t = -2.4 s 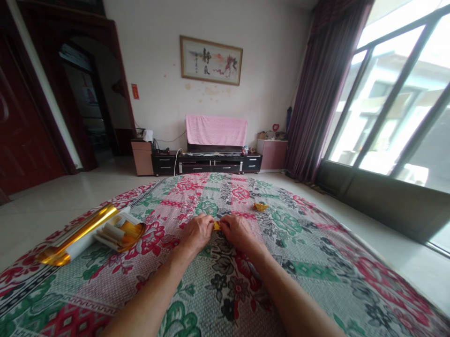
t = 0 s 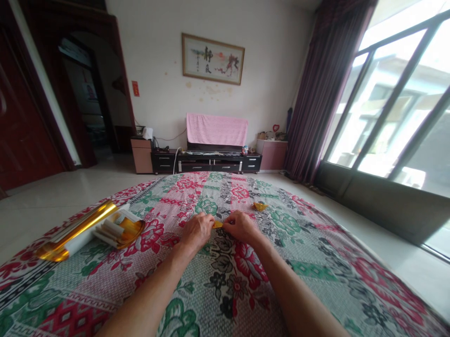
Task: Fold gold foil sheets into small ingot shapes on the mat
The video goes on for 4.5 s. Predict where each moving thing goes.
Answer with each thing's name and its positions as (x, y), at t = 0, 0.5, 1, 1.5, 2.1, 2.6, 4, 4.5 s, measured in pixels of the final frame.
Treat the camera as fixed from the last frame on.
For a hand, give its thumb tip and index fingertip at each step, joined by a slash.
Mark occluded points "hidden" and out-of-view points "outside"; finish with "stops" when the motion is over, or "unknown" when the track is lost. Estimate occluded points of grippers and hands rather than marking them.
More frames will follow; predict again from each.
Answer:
right hand: (227, 225)/(225, 227) (225, 222)/(226, 227) (225, 221)/(226, 227) (222, 223)/(225, 227) (222, 222)/(216, 225) stops

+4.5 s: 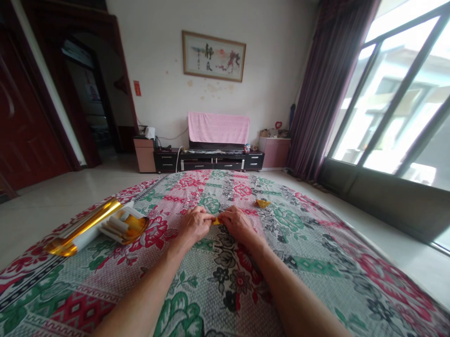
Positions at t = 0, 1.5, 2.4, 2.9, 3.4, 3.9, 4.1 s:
small folded gold foil sheet: (216, 221) (216, 219) (216, 219) (214, 219) (217, 222) (215, 212) (215, 211)
left hand: (211, 219)/(214, 218) (219, 223)/(220, 219) (217, 224)/(219, 221) (218, 224)/(218, 222) (216, 217)/(216, 224) (213, 208)/(214, 214) (212, 208)/(214, 214)

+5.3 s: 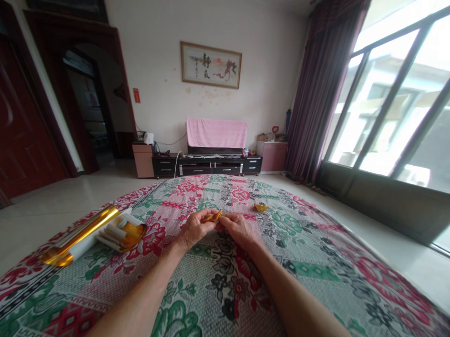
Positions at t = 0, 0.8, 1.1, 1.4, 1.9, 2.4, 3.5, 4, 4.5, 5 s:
left hand: (216, 225)/(220, 214) (213, 216)/(216, 210) (213, 216)/(218, 213) (214, 215)/(217, 216) (213, 215)/(217, 215) (214, 215)/(217, 215) (213, 216)/(217, 217) (213, 217)/(218, 217) (215, 222)/(221, 215) (215, 220)/(219, 216)

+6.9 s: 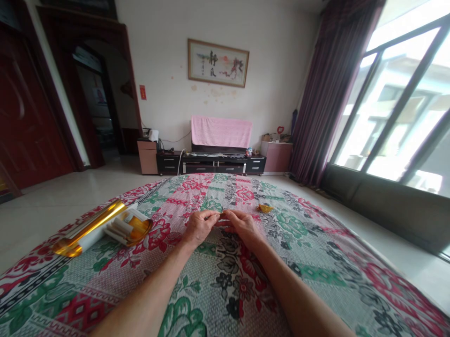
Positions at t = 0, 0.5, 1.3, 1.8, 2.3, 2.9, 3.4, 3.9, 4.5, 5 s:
left hand: (219, 215)/(222, 215) (218, 214)/(218, 212) (215, 216)/(219, 212) (217, 216)/(219, 208) (215, 217)/(219, 208) (216, 218)/(218, 205) (218, 218)/(221, 210) stops
right hand: (226, 211)/(221, 214) (226, 214)/(221, 214) (222, 216)/(218, 215) (224, 215)/(219, 213) (222, 216)/(218, 212) (219, 219)/(219, 207) (222, 218)/(217, 212) (224, 216)/(218, 212) stops

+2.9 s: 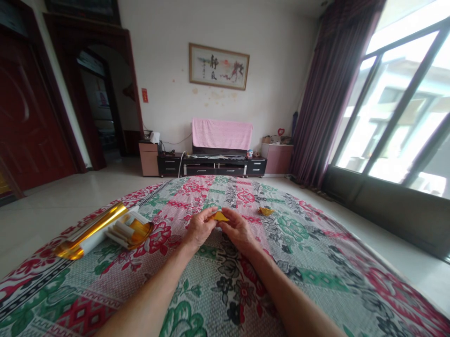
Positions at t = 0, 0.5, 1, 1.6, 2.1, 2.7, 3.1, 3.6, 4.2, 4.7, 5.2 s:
right hand: (220, 223)/(220, 210) (222, 221)/(217, 215) (224, 219)/(219, 215) (226, 217)/(218, 217) (226, 217)/(218, 216) (226, 216)/(219, 215) (226, 216)/(220, 215) (226, 216)/(220, 217) stops

